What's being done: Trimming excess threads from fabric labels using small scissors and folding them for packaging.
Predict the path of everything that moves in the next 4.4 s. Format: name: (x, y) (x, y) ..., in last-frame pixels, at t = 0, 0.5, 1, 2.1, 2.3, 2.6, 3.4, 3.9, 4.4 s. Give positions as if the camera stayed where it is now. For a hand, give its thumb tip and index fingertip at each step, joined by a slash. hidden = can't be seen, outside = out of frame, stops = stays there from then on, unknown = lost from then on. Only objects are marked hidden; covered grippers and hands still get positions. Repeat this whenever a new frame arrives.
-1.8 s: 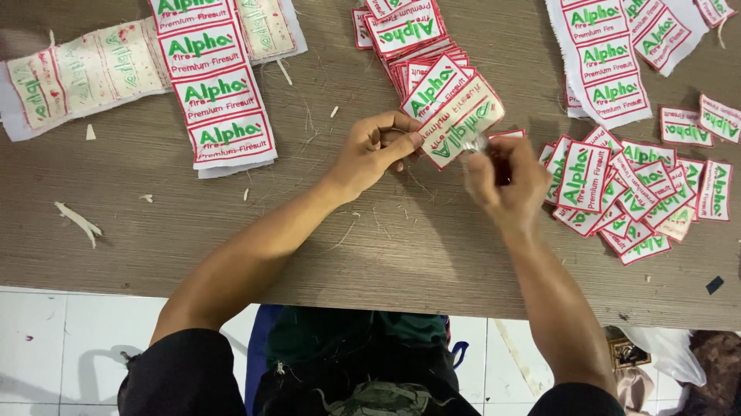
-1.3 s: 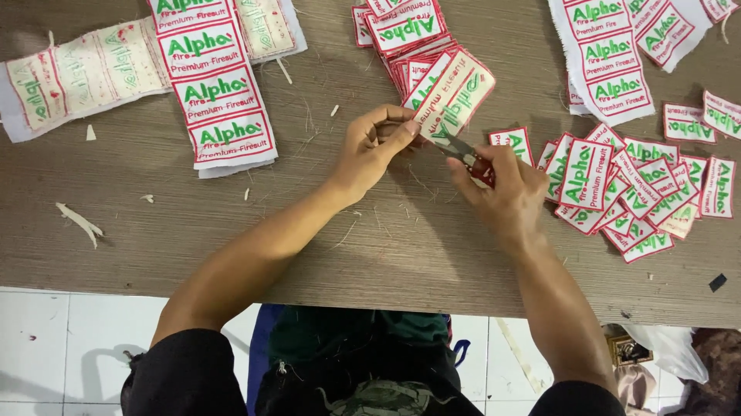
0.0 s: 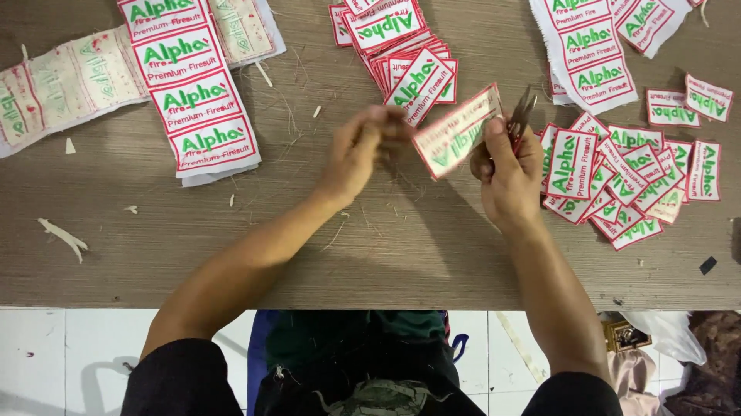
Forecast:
red-bordered Alpha fabric label: (459, 132) (416, 134) (418, 133) (433, 159) (428, 150) (429, 159) (421, 154) (404, 160) (402, 161)
red-handled thread snips: (518, 125) (502, 139) (470, 149) (505, 133) (528, 125) (515, 124) (483, 147) (473, 161) (466, 165)
left hand: (379, 113)/(409, 115) (404, 140)/(406, 132) (411, 141)/(414, 117) (420, 161)/(431, 143) (418, 154)/(425, 136) (421, 160)/(428, 149) (418, 164)/(420, 149) (400, 164)/(420, 125) (398, 165)/(419, 130)
right hand: (496, 119)/(491, 133) (455, 143)/(458, 140) (445, 148)/(468, 143) (478, 121)/(470, 137) (499, 116)/(491, 123) (484, 119)/(478, 132) (464, 153)/(482, 141) (455, 159)/(478, 150) (451, 163)/(472, 155)

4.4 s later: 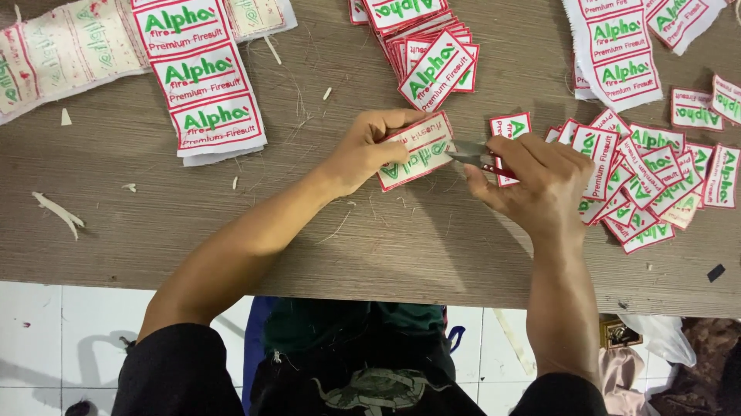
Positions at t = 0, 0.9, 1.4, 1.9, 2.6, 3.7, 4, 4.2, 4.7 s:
red-bordered Alpha fabric label: (415, 151) (428, 160) (425, 135) (418, 124) (424, 129) (498, 118) (435, 148) (431, 146) (424, 153)
red-handled thread snips: (484, 159) (520, 130) (507, 137) (470, 142) (471, 140) (581, 118) (441, 223) (476, 163) (483, 146)
left hand: (411, 155)/(434, 119) (422, 163)/(440, 142) (419, 140)/(434, 148) (411, 123)/(423, 123) (420, 129)/(430, 130) (415, 117)/(432, 151) (429, 134)/(432, 117) (428, 135)/(432, 113) (425, 138)/(432, 115)
right hand: (468, 156)/(491, 150) (495, 120)/(484, 135) (517, 136)/(494, 143) (479, 136)/(466, 166) (481, 134)/(467, 168) (548, 105)/(537, 120) (422, 217)/(413, 199) (472, 167)/(469, 148) (465, 141)/(488, 138)

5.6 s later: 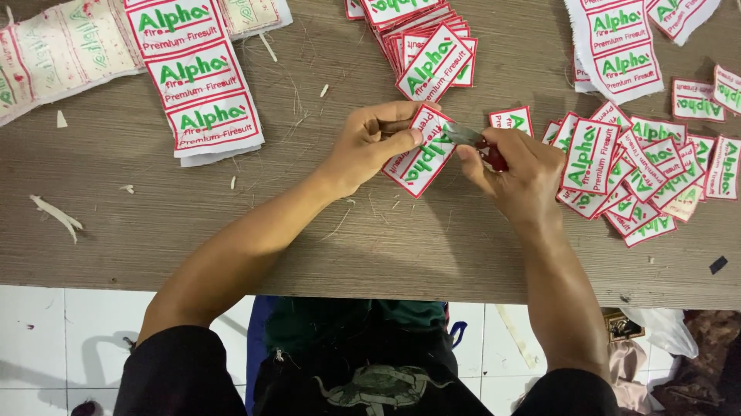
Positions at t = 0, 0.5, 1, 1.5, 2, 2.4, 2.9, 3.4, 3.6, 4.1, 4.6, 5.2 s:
red-bordered Alpha fabric label: (421, 151) (425, 168) (419, 154) (416, 155) stops
left hand: (424, 136)/(433, 107) (436, 164)/(444, 135) (431, 139)/(430, 112) (430, 147)/(435, 105) (428, 147)/(424, 142) (432, 145)/(423, 147) stops
right hand: (462, 144)/(484, 143) (455, 139)/(465, 149) (457, 142)/(484, 128) (464, 136)/(486, 129) (481, 132)/(473, 147) (466, 146)/(466, 161) (467, 144)/(467, 159) (466, 146)/(470, 160) (467, 144)/(471, 160) (466, 148)/(477, 157) (465, 145)/(475, 157) (467, 142)/(476, 156)

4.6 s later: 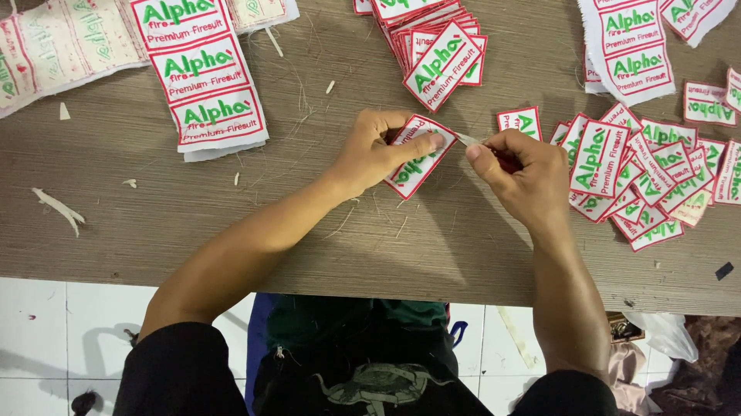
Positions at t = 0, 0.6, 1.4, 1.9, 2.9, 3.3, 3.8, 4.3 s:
red-bordered Alpha fabric label: (418, 155) (418, 155) (418, 155) (421, 159) (445, 148) (442, 146) (443, 148) (435, 149)
red-handled thread snips: (489, 151) (490, 150) (489, 145) (490, 143) (476, 138) (478, 137) (475, 138) (467, 143)
left hand: (438, 141)/(429, 146) (439, 143)/(429, 147) (437, 140)/(428, 145) (441, 146)/(435, 146) (439, 127)/(444, 111) (434, 124)/(438, 106) (435, 128)/(442, 112) (433, 123)/(436, 114)
right hand: (473, 145)/(483, 157) (475, 142)/(484, 157) (478, 140)/(486, 157) (462, 148)/(470, 143) (463, 134)/(478, 128) (465, 132)/(479, 134) (460, 135)/(473, 139) (458, 138)/(469, 147)

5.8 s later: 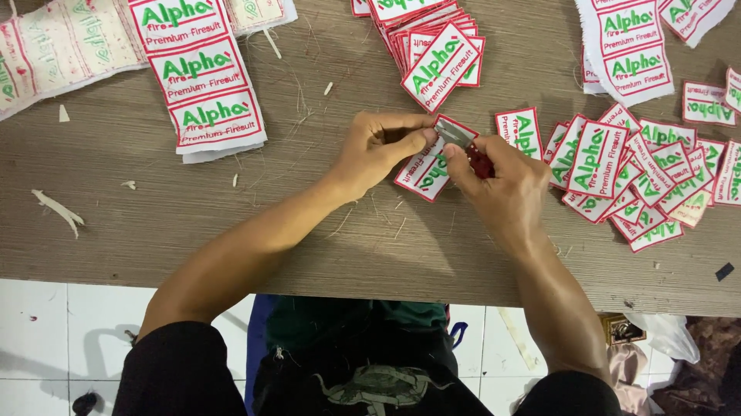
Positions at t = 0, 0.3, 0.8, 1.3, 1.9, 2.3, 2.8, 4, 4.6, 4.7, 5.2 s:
red-bordered Alpha fabric label: (437, 158) (437, 164) (426, 166) (421, 167) (446, 143) (446, 135) (428, 146) (423, 149) (425, 150) (424, 150) (430, 136)
red-handled thread snips: (469, 148) (496, 136) (491, 141) (484, 151) (517, 126) (511, 127) (489, 138) (488, 145) (475, 153) stops
left hand: (432, 136)/(437, 120) (440, 146)/(443, 129) (437, 138)/(442, 129) (437, 144)/(444, 131) (409, 111)/(447, 115) (441, 144)/(441, 120) (435, 144)/(434, 136) (437, 144)/(433, 143) (419, 143)/(419, 150) (419, 142)/(419, 147) (431, 132)/(434, 121)
right hand: (454, 142)/(471, 157) (455, 145)/(491, 140) (469, 142)/(486, 142) (466, 138)/(483, 149) (491, 118)/(484, 135) (489, 120)/(488, 131) (461, 132)/(492, 122) (462, 142)/(487, 135) (454, 148)/(480, 143) (457, 146)/(481, 145) (459, 149)/(487, 144)

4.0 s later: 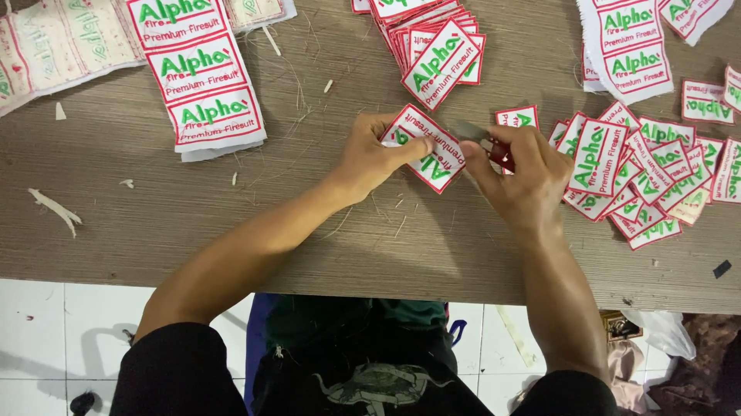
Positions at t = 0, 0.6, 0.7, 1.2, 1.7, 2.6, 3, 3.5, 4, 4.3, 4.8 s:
red-bordered Alpha fabric label: (425, 148) (426, 149) (426, 149) (432, 135) (435, 137) (431, 131) (433, 136) (437, 138) (430, 139) (432, 140) (424, 126)
red-handled thread snips: (490, 144) (477, 152) (477, 151) (482, 150) (484, 152) (494, 144) (490, 154) (490, 154) (479, 149) (481, 153) (493, 144)
left hand: (438, 144)/(435, 142) (421, 142)/(421, 149) (421, 141)/(421, 146) (433, 131)/(436, 120) (430, 128)/(430, 114) (435, 121)/(434, 106) (437, 139)/(434, 121) (446, 147)/(445, 126) (433, 145)/(435, 125) (436, 146)/(440, 125) (424, 127)/(421, 114)
right hand: (464, 141)/(489, 134) (456, 147)/(482, 142) (459, 145)/(482, 145) (461, 148)/(489, 143) (461, 148)/(491, 145) (475, 142)/(507, 137) (469, 162)/(503, 147) (468, 151)/(502, 143) (459, 151)/(492, 140) (461, 155)/(492, 143) (471, 148)/(495, 134)

